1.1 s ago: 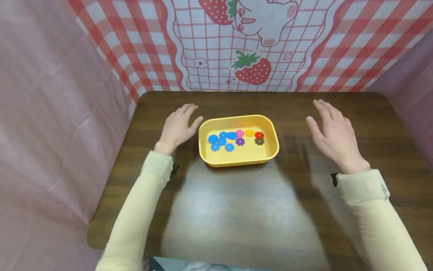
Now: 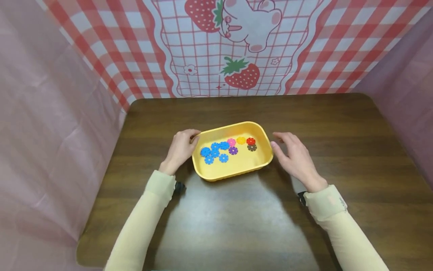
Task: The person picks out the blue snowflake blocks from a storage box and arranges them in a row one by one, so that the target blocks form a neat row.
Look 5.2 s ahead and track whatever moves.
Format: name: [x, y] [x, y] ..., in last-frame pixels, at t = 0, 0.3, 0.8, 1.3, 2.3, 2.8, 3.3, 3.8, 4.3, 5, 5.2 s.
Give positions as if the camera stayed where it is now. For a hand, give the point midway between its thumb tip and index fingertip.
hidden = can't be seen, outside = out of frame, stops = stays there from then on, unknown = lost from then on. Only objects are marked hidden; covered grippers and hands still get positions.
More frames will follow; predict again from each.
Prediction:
yellow plastic storage box: [232, 151] [233, 157] [234, 164] [236, 168] [233, 168] [227, 167] stops
blue snowflake block: [224, 145] [224, 145] [224, 145] [224, 145] [224, 159] [242, 158] [262, 180] [263, 191] [264, 193] stops
left hand: [205, 134] [205, 140] [204, 148] [205, 152] [201, 153] stops
right hand: [276, 139] [263, 141] [240, 152] [233, 158] [231, 161] [250, 162] [268, 183] [267, 194] [266, 196] [272, 175] [264, 164]

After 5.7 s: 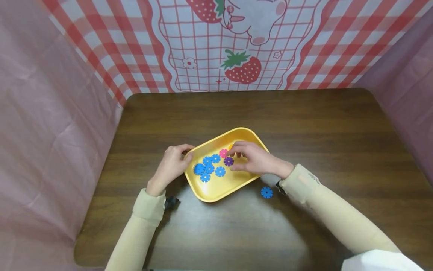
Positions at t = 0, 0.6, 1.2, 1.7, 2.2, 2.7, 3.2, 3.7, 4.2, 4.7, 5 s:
blue snowflake block: [220, 172] [220, 172] [221, 173] [228, 165] [263, 166] [280, 179] [279, 189] [279, 191] stops
right hand: [232, 163] [221, 173] [223, 173] [231, 167] [266, 169] [281, 182] [280, 191] [280, 192] [280, 192] [290, 180] [298, 164]

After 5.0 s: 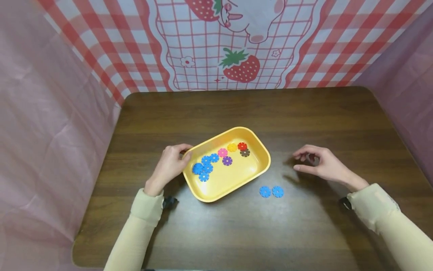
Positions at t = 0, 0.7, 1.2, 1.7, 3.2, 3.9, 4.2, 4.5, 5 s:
blue snowflake block: [208, 168] [208, 168] [208, 168] [208, 168] [262, 157] [287, 176] [289, 184] [290, 190] [291, 191]
right hand: [297, 163] [257, 144] [224, 155] [210, 169] [264, 161] [290, 178] [291, 185] [292, 191] [292, 193]

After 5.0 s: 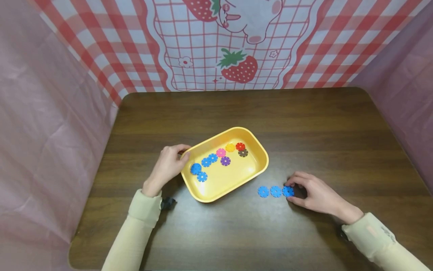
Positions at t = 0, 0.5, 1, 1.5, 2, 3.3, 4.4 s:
blue snowflake block: [202, 177] [202, 177] [202, 177] [202, 177] [202, 177] [202, 178] [247, 158]
right hand: [290, 192] [290, 191] [288, 176] [268, 164] [223, 164] [209, 178] [252, 160]

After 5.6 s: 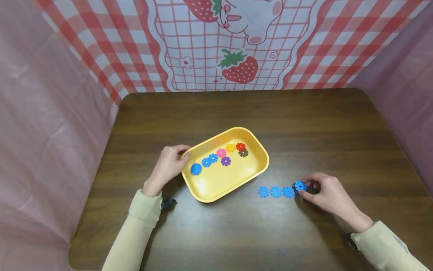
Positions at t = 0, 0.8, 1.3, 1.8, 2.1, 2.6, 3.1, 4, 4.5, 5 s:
right hand: [303, 187] [303, 192] [301, 187] [312, 166] [306, 156] [267, 147] [226, 153] [200, 170] stops

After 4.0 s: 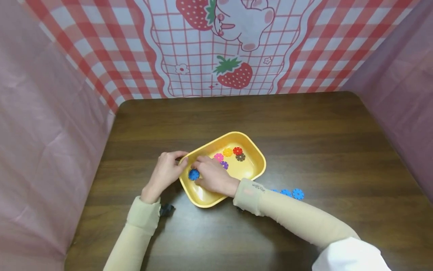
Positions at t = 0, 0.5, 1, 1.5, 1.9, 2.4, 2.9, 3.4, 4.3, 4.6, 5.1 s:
blue snowflake block: [194, 175] [192, 177] [194, 176] [211, 167] [235, 160] [276, 159] [300, 173] [310, 187] [310, 193] stops
right hand: [198, 175] [196, 178] [198, 176] [216, 168] [239, 162] [278, 162] [303, 174] [313, 188] [313, 194] stops

